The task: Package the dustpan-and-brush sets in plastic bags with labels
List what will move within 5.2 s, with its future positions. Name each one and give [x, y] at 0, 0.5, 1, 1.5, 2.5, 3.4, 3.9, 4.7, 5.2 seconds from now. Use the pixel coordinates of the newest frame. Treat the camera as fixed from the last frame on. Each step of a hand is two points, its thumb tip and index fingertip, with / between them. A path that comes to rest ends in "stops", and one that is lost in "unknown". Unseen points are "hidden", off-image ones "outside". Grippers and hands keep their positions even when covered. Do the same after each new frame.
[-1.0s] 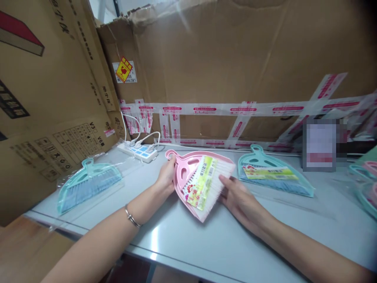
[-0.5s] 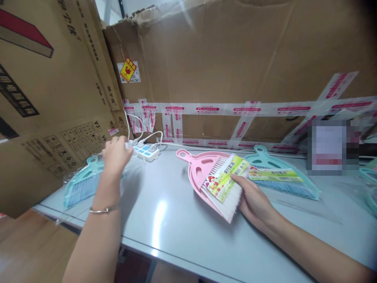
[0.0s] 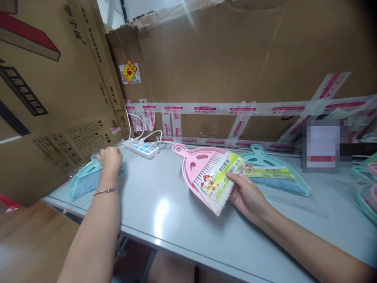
pink dustpan: [204, 176] [200, 188] [198, 194] [204, 179] [223, 163] [209, 160] [206, 165] [201, 180] [202, 177]
pink brush with white bristles: [207, 171] [204, 181] [200, 187] [205, 176] [222, 160] [209, 158] [205, 163] [200, 176] [203, 174]
green printed label card: [222, 176] [220, 182] [213, 191] [215, 181] [230, 170] [207, 165] [207, 169] [203, 187] [205, 183]
clear plastic bag: [100, 165] [170, 151] [182, 158] [186, 164] [228, 165] [210, 165] [206, 167] [201, 184] [203, 182]
left hand: [120, 154]/[121, 155] [166, 155]/[168, 157] [187, 164]/[190, 167] [197, 171]/[201, 171] [214, 173]/[218, 175] [198, 180]/[189, 164] [194, 181]/[197, 185] [182, 190]/[186, 187] [185, 181]/[183, 177]
right hand: [224, 174]/[221, 165] [220, 176]/[217, 170] [212, 183]/[208, 175] [218, 179]/[216, 168] [234, 169]/[237, 160] [215, 189]/[212, 177] [221, 203]/[218, 186] [220, 193]/[224, 197] [227, 191]/[229, 194]

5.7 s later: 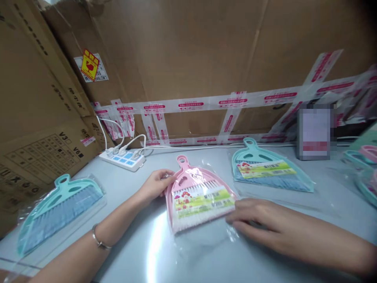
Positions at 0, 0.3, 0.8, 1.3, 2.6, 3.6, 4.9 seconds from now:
pink dustpan: [196, 195] [195, 173] [214, 176] [195, 185] [203, 231] [209, 262] [165, 172]
pink brush with white bristles: [194, 189] [194, 169] [218, 170] [201, 180] [214, 223] [222, 252] [207, 189]
green printed label card: [201, 201] [206, 180] [238, 179] [224, 194] [253, 185] stops
clear plastic bag: [199, 200] [201, 183] [115, 137] [81, 158] stops
left hand: [181, 174]/[177, 176] [172, 168]/[167, 170] [96, 146]/[93, 151] [180, 167]/[178, 167] [193, 194]/[198, 176] [198, 223]/[196, 203] [166, 191]/[178, 183]
right hand: [232, 221]/[230, 229] [223, 185]/[221, 188] [233, 174]/[230, 165] [224, 184]/[221, 174] [197, 202]/[198, 192] [209, 216]/[218, 219] unknown

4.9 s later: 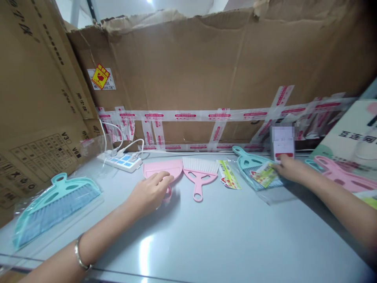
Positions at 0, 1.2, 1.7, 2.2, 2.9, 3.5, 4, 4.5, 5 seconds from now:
pink dustpan: [163, 171] [165, 185] stops
teal dustpan: hidden [200, 167] [197, 180] [194, 175] [198, 168] [164, 168] [170, 169] [163, 171] [163, 171]
teal brush with blue bristles: hidden [199, 164] [198, 175] [194, 173] [210, 157] [205, 170] stops
green printed label card: hidden [209, 178] [218, 175] [232, 169] [241, 168] stops
clear plastic bag: hidden [203, 170] [153, 162] [103, 155] stops
pink dustpan: [345, 178] [345, 178] [345, 178] [345, 178] [345, 178] [345, 178] [292, 164] [263, 157] hidden
pink brush with white bristles: [349, 181] [349, 181] [349, 181] [349, 181] [349, 181] [349, 181] [291, 164] [266, 157] [173, 174]
green printed label card: [366, 198] [366, 198] [366, 198] [366, 198] [366, 198] [366, 198] [299, 173] [267, 160] [176, 176]
clear plastic bag: [350, 186] [350, 186] [350, 186] [350, 186] [350, 186] [350, 186] [299, 177] [271, 172] [179, 182]
left hand: [163, 187]/[174, 181] [165, 156]/[176, 158] unknown

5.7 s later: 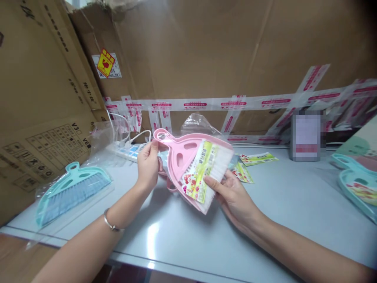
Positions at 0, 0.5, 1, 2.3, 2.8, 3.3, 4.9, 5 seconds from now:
pink dustpan: [194, 167] [208, 158] [193, 157] [170, 156] [172, 156] hidden [164, 159] [164, 159]
pink brush with white bristles: [196, 164] [209, 154] [194, 155] [216, 158] stops
green printed label card: [198, 171] [219, 159] [255, 149] [261, 160] stops
clear plastic bag: [193, 138] [116, 131] [115, 162] [115, 162] [115, 162] [115, 162] hidden hidden
teal dustpan: [361, 186] [361, 186] [361, 186] [361, 186] [278, 174] [200, 164] hidden [298, 123]
teal brush with blue bristles: [365, 192] [365, 192] [365, 192] [365, 192] [268, 176] [201, 165] hidden [298, 124]
green printed label card: [363, 193] [363, 193] [363, 193] [363, 193] [285, 177] [195, 158] [277, 163] [277, 163]
clear plastic bag: [363, 199] [363, 199] [363, 199] [363, 199] [265, 184] [204, 175] [112, 160] [112, 160]
left hand: [162, 141]/[166, 151] [116, 132]/[95, 127] [175, 150]/[174, 140] [182, 181]/[173, 162] [173, 157]/[173, 157] [175, 145]/[177, 152] [140, 136]/[127, 116] [142, 136]/[131, 118]
right hand: [204, 175]/[208, 166] [219, 162]/[218, 155] [250, 154]/[250, 152] [275, 156]/[269, 154] unknown

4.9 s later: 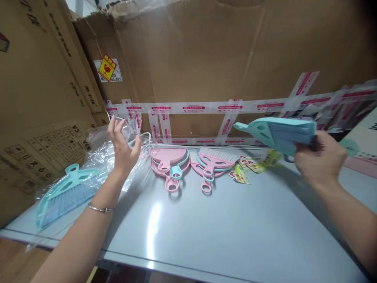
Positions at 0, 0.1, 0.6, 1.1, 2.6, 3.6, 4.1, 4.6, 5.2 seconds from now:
teal dustpan: hidden [288, 127] [193, 170] [200, 181] [161, 148] [208, 191] [212, 229] [211, 253] [212, 253]
teal brush with blue bristles: hidden [290, 127] [197, 167] [208, 178] [219, 157] [219, 157] [219, 157] [219, 157] [227, 155]
left hand: [141, 138]/[129, 119] [143, 138]/[133, 121] [185, 170]/[189, 153] [190, 185]/[189, 157] [137, 150]/[126, 150] [190, 170]/[194, 161] [189, 187]/[199, 173] [198, 195]/[205, 183] [199, 194]/[202, 183]

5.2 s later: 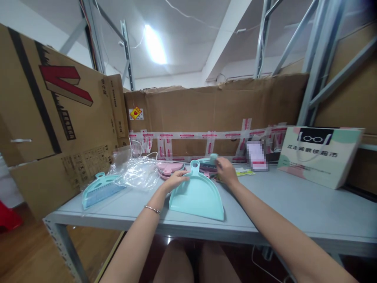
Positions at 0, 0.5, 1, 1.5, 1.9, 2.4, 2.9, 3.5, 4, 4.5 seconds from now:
teal dustpan: [197, 195] [195, 190] [198, 189] [199, 192] [198, 192] [197, 190] [197, 188] [198, 187] [195, 185] [193, 185]
teal brush with blue bristles: [209, 161] [208, 175] [197, 186] [198, 188] [198, 188] [197, 186] [196, 185] [196, 183] [195, 181] [189, 180]
green printed label card: [244, 171] [244, 171] [244, 171] [244, 171] [244, 171] [239, 172] [223, 178] [196, 187] [222, 157] [194, 190]
left hand: [192, 179]/[194, 176] [188, 174]/[192, 170] [197, 175]/[196, 174] [197, 176]/[195, 179] [197, 176]/[195, 179] [193, 173]/[192, 176] [192, 172]/[192, 176] [192, 170]/[193, 172] [189, 169]/[190, 170] [188, 168]/[189, 169]
right hand: [217, 163]/[214, 162] [217, 161]/[216, 164] [198, 171]/[199, 169] [197, 172]/[197, 178] [197, 171]/[198, 178] [227, 175]/[231, 175] unknown

